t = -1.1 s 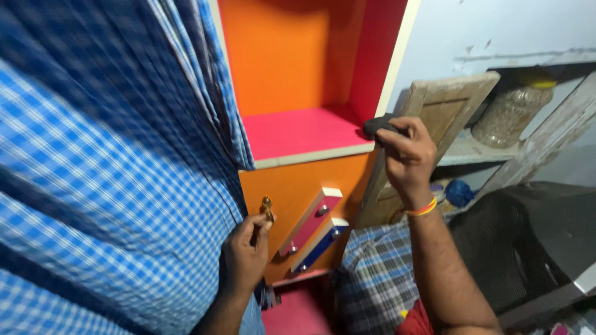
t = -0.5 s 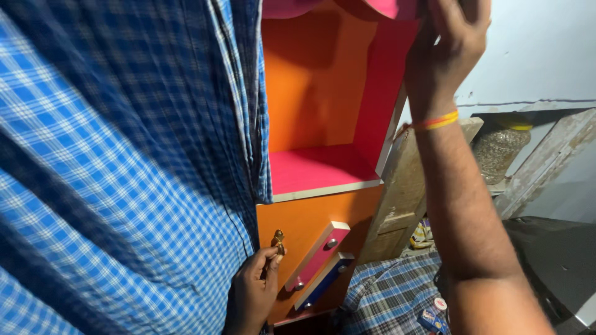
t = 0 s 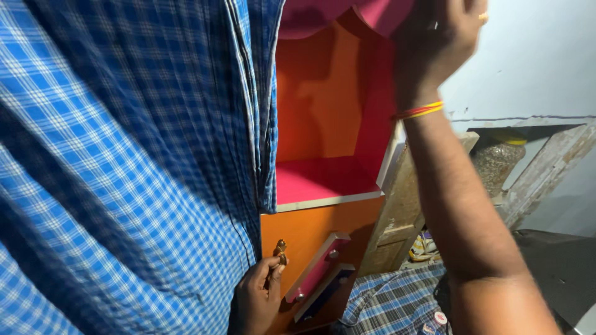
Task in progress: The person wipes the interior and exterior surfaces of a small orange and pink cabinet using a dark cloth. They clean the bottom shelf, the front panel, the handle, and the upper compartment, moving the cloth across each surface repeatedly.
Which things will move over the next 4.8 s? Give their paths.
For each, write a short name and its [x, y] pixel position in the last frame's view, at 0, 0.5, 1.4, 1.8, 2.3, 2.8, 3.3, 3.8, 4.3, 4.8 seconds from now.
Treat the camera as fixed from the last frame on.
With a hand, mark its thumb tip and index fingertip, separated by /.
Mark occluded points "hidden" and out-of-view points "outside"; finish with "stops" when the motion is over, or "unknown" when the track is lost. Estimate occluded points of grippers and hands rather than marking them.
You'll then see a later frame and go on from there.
dark cleaning cloth: hidden [372, 8] outside [273, 121] [268, 90] [284, 159] [258, 74] [269, 108] [270, 118] [273, 59]
left hand: [280, 267]/[279, 260] [282, 268]/[280, 263] [279, 265]/[279, 261] [280, 265]/[279, 261] [282, 265]/[280, 260] [281, 267]/[280, 264] [281, 269]/[280, 264] [295, 281]/[282, 257] [301, 178]/[300, 142] [281, 128]/[273, 86]
right hand: outside [350, 4]/outside [276, 58]/[267, 54] [278, 151]/[262, 151] [277, 133]/[248, 111] [298, 170]/[278, 165] [269, 117]/[257, 71] [284, 149]/[271, 109] [279, 136]/[281, 119] [281, 110]/[273, 65]

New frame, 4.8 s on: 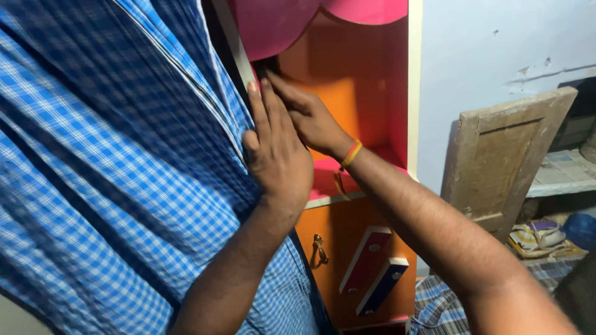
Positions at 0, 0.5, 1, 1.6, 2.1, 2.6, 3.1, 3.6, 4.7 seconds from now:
dark cleaning cloth: [266, 69] [278, 125] [258, 61] [281, 158] [286, 56] [282, 55] [274, 67] [352, 36] [298, 66]
left hand: [279, 129]/[264, 93] [295, 172]/[275, 147] [272, 130]/[255, 94] [315, 209]/[292, 189] [323, 171]/[307, 149] [328, 173]/[303, 150] [324, 169]/[300, 149] [326, 173]/[302, 147] [328, 86]/[287, 71]
right hand: [282, 112]/[268, 74] [285, 160]/[271, 131] [267, 116]/[260, 69] [288, 185]/[294, 177] [297, 96]/[277, 65] [264, 94]/[264, 62] [273, 106]/[264, 79] [328, 63]/[331, 53] [263, 115]/[265, 101]

